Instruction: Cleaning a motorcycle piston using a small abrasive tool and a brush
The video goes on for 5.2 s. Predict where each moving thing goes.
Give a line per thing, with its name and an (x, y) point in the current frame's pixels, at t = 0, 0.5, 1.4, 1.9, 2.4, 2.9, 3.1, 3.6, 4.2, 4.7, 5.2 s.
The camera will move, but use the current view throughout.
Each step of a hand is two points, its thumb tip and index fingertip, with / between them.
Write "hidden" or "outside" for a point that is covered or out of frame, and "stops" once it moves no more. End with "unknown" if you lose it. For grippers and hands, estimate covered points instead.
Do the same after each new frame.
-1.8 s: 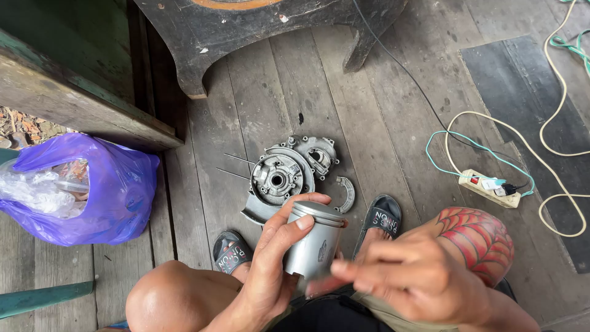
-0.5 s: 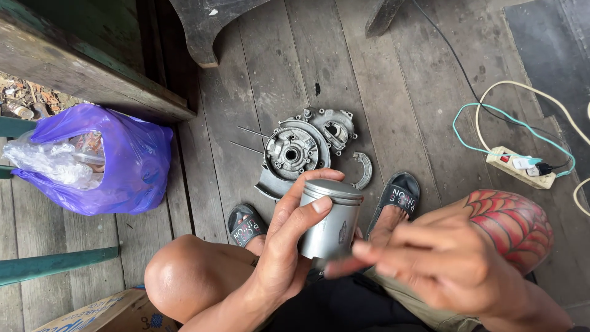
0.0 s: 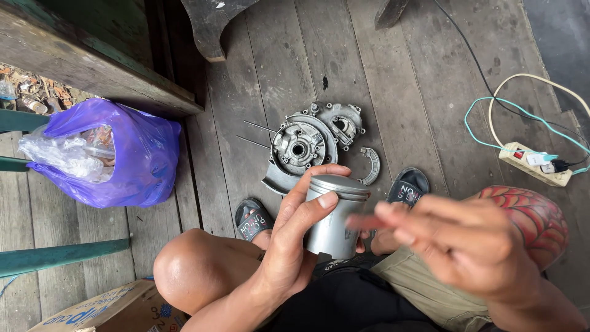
silver metal piston: (336, 217) (337, 218) (338, 214) (336, 210) (336, 211) (337, 214) (340, 214) (340, 209) (348, 214) (347, 210) (343, 207)
small red wire brush: (371, 222) (368, 244) (353, 260) (373, 210) (356, 251) (368, 223) (375, 218) (357, 249) (369, 221) (377, 215) (358, 239)
left hand: (330, 200)/(349, 171) (332, 205)/(349, 174) (334, 202)/(349, 174) (331, 195)/(346, 167) (332, 200)/(347, 170) (332, 200)/(348, 173) (335, 199)/(350, 170) (309, 177)/(347, 164) (322, 180)/(354, 172) (336, 189)/(350, 167) (330, 183)/(346, 166)
right hand: (402, 234)/(380, 211) (399, 248)/(377, 230) (385, 265)/(363, 250) (403, 224)/(382, 203) (388, 256)/(367, 238) (402, 238)/(380, 214) (411, 229)/(384, 209) (390, 259)/(367, 239) (398, 236)/(377, 214) (409, 224)/(385, 206) (395, 252)/(369, 231)

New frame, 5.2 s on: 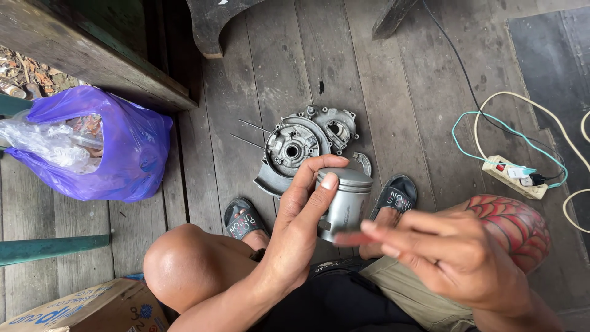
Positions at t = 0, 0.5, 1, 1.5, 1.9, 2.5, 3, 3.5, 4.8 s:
silver metal piston: (344, 206) (344, 207) (342, 206) (343, 213) (341, 221) (340, 231) (337, 233) (343, 228) (359, 229)
small red wire brush: (357, 238) (382, 200) (353, 247) (375, 216) (381, 225) (403, 218) (401, 218) (399, 218) (397, 193)
left hand: (332, 181)/(347, 165) (328, 182)/(346, 167) (328, 182)/(346, 167) (322, 182)/(348, 173) (322, 187)/(355, 179) (346, 241)/(358, 181) (333, 240)/(353, 183) (361, 249)/(355, 181) (384, 239)/(350, 178)
right hand: (392, 251)/(368, 230) (415, 223)/(392, 193) (387, 253)/(366, 237) (403, 229)/(383, 207) (404, 235)/(388, 217) (417, 228)/(413, 205) (416, 229)/(410, 207) (414, 230)/(407, 206) (417, 214)/(409, 187)

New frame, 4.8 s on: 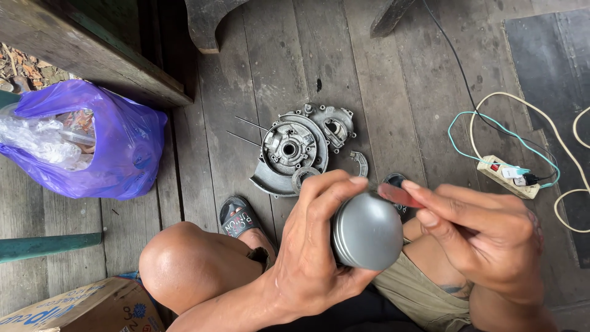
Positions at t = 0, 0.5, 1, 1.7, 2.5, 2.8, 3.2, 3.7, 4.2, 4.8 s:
small red wire brush: (399, 196) (394, 240) (405, 214) (388, 258) (398, 232) (399, 222) (392, 254) (388, 250) (391, 243) (424, 235)
left hand: (388, 242)/(357, 179) (381, 230)/(371, 186) (373, 212)/(380, 182) (371, 210)/(377, 182) (389, 225)/(376, 185) (382, 235)/(369, 185) (378, 236)/(364, 185) (377, 233)/(360, 183) (377, 226)/(376, 188) (380, 219)/(386, 189)
right hand: (418, 216)/(411, 190) (415, 249)/(401, 230) (425, 229)/(416, 205) (415, 261)/(399, 244) (426, 241)/(405, 219) (419, 234)/(405, 209) (411, 254)/(398, 244) (406, 255)/(396, 240) (406, 246)/(397, 231) (439, 253)/(432, 228)

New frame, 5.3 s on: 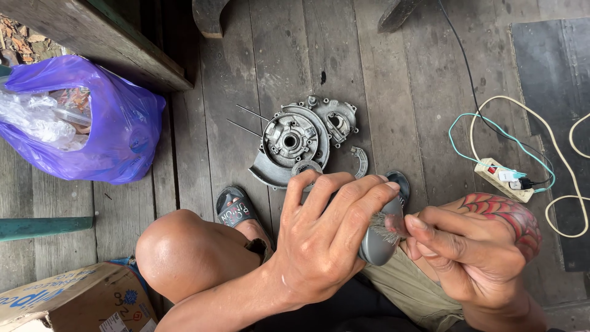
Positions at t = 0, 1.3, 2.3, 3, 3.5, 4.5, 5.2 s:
silver metal piston: (374, 232) (350, 213) (354, 217) (355, 222) stops
small red wire brush: (398, 226) (383, 208) (397, 195) (402, 213) (392, 254) (395, 208) (387, 256)
left hand: (385, 216)/(390, 180) (369, 235)/(361, 171) (373, 245)/(365, 176) (383, 247)/(370, 180) (400, 246)/(370, 179) (374, 248)/(369, 180) (392, 252)/(369, 179)
right hand: (412, 248)/(403, 226) (410, 238)/(395, 209) (427, 222)/(410, 197) (430, 237)/(412, 213) (418, 267)/(404, 255) (423, 232)/(406, 210) (413, 268)/(395, 257)

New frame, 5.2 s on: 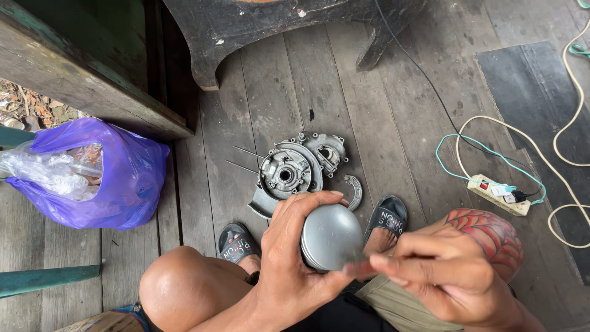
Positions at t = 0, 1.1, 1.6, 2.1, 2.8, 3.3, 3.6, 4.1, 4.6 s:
small red wire brush: (363, 267) (366, 232) (370, 227) (363, 275) (369, 243) (365, 253) (363, 246) (364, 266) (364, 233)
left hand: (365, 263)/(337, 199) (350, 258)/(333, 198) (350, 259)/(333, 197) (369, 270)/(338, 200) (350, 258)/(333, 198) (356, 261)/(335, 199) (355, 265)/(335, 200) (372, 258)/(335, 197) (357, 254)/(331, 196)
right hand: (388, 278)/(369, 267) (397, 248)/(377, 234) (396, 242)/(380, 226) (393, 286)/(374, 275) (399, 254)/(380, 242) (391, 267)/(373, 253) (392, 265)/(374, 246) (386, 274)/(369, 263) (389, 245)/(372, 230)

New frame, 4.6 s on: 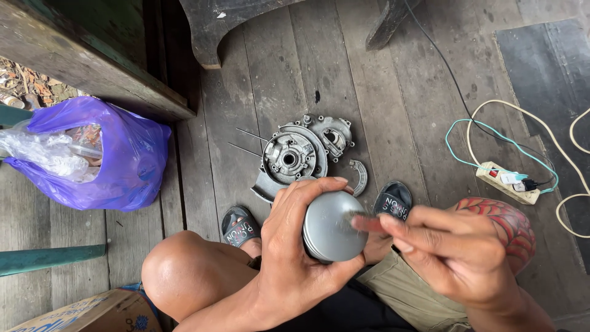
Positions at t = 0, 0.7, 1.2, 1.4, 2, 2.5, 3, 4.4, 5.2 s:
small red wire brush: (372, 224) (371, 242) (372, 230) (363, 264) (367, 244) (370, 224) (364, 254) (369, 229) (364, 243)
left hand: (365, 246)/(340, 185) (356, 233)/(342, 182) (350, 246)/(341, 184) (376, 257)/(346, 187) (360, 247)/(345, 186) (347, 249)/(341, 184) (369, 249)/(343, 187) (348, 251)/(340, 185) (359, 250)/(342, 189)
right hand: (398, 238)/(381, 222) (395, 256)/(380, 243) (405, 244)/(384, 232) (392, 277)/(374, 265) (398, 260)/(379, 247) (407, 243)/(382, 223) (393, 269)/(377, 255) (403, 244)/(384, 229) (396, 260)/(377, 247)

